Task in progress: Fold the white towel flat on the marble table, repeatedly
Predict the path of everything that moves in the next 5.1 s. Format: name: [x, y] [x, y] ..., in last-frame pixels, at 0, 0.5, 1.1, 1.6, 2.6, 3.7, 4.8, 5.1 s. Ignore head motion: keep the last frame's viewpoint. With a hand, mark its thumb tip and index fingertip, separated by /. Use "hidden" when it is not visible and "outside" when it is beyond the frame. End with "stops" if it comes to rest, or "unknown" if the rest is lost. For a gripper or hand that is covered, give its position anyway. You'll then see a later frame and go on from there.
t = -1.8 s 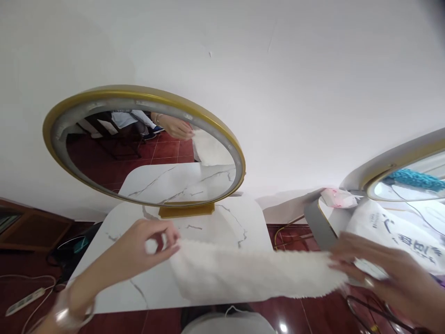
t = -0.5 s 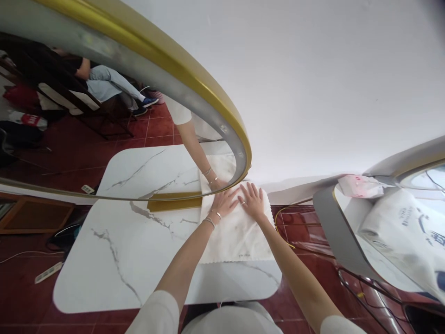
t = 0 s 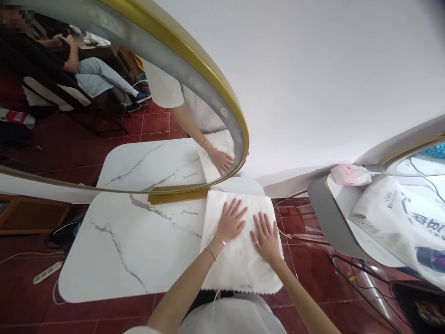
white towel: [241, 241] [238, 245] [240, 219] [231, 235] [157, 238] [109, 277] [159, 259] [178, 243]
left hand: [245, 221]/[248, 207] [217, 214]/[213, 206] [221, 202]/[219, 191] [208, 217]/[210, 202] [140, 224]/[143, 210] [91, 263]/[77, 253] [142, 256]/[138, 243] [168, 218]/[164, 206]
right hand: [253, 232]/[255, 217] [249, 234]/[250, 219] [246, 227]/[245, 212] [224, 270]/[228, 244] [158, 223]/[161, 206] [92, 307]/[91, 269] [155, 306]/[145, 276] [179, 240]/[172, 227]

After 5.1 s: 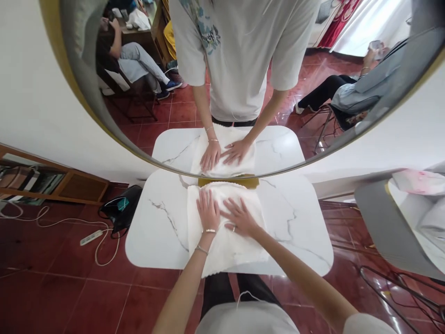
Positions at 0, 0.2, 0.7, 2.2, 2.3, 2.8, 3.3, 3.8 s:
white towel: [226, 227] [238, 217] [277, 259] [304, 271] [305, 272] [297, 275] [319, 257] [313, 234]
left hand: [215, 202]/[210, 191] [230, 195]/[224, 184] [269, 236]/[271, 220] [275, 234]/[273, 238] [278, 235]/[279, 240] [248, 254]/[246, 251] [240, 232]/[224, 233] [221, 229]/[209, 235]
right hand: [225, 225]/[218, 211] [238, 212]/[232, 200] [275, 256]/[271, 240] [336, 255]/[306, 254] [332, 253]/[305, 251] [355, 260]/[355, 269] outside/[418, 262] unknown

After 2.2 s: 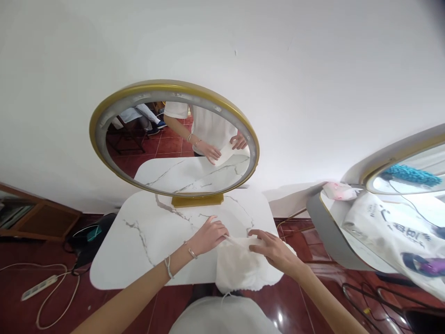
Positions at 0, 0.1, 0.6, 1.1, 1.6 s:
white towel: [247, 263] [247, 263] [238, 264] [230, 231] [226, 216]
left hand: [226, 235]/[227, 240] [226, 234]/[228, 240] [202, 253]/[201, 250] [184, 220]/[175, 225] [168, 215]/[162, 222]
right hand: [269, 247]/[250, 250] [268, 246]/[251, 249] [275, 245]/[279, 254] [290, 227]/[286, 229] unknown

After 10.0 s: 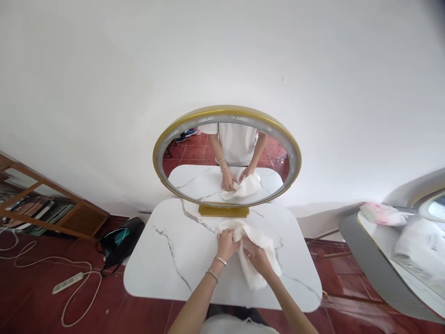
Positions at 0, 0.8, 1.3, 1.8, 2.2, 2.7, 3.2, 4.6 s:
white towel: [252, 249] [251, 255] [253, 250] [247, 249] [235, 260] [228, 268] [238, 269] [266, 247]
left hand: [238, 241]/[236, 236] [228, 239]/[223, 238] [218, 234]/[216, 236] [199, 227]/[197, 227] [190, 240]/[190, 242] [199, 279]/[200, 281] [196, 263]/[199, 268] [246, 239]/[247, 226]
right hand: [247, 249]/[243, 239] [259, 235]/[258, 237] [271, 224]/[270, 225] [304, 239]/[299, 237] [286, 260]/[276, 252] [270, 285]/[267, 285] [289, 279]/[288, 282] [293, 245]/[298, 228]

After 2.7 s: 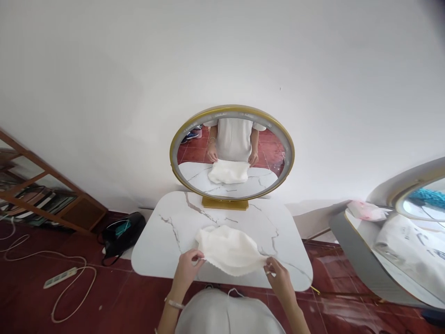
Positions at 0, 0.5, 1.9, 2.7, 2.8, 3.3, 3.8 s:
white towel: [229, 250] [239, 246] [263, 231] [265, 231] [264, 229] [269, 230] [274, 256]
left hand: [203, 257]/[204, 260] [202, 240]/[205, 245] [246, 224]/[247, 213] [256, 210]/[252, 200] [256, 207]/[252, 199] [267, 213]/[265, 202] [270, 249]/[270, 232]
right hand: [266, 265]/[263, 266] [283, 255]/[282, 259] [287, 229]/[292, 216] [261, 210]/[255, 203] [259, 208]/[254, 202] [273, 211]/[271, 204] [281, 261]/[279, 243]

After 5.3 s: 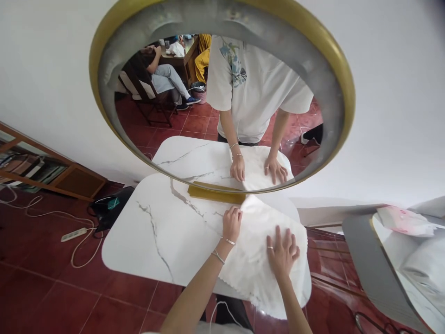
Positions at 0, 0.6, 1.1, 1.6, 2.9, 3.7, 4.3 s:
white towel: [261, 252] [196, 235] [167, 218] [152, 217] [194, 259] [267, 267] [244, 274]
left hand: [241, 212]/[242, 214] [198, 211]/[199, 197] [168, 198]/[164, 186] [145, 205]/[140, 195] [191, 246]/[189, 229] [259, 228]/[257, 220] [234, 233]/[239, 232]
right hand: [269, 238]/[278, 227] [202, 215]/[210, 202] [171, 198]/[175, 187] [149, 209]/[147, 197] [198, 262]/[193, 246] [279, 256]/[278, 242] [251, 234]/[254, 224]

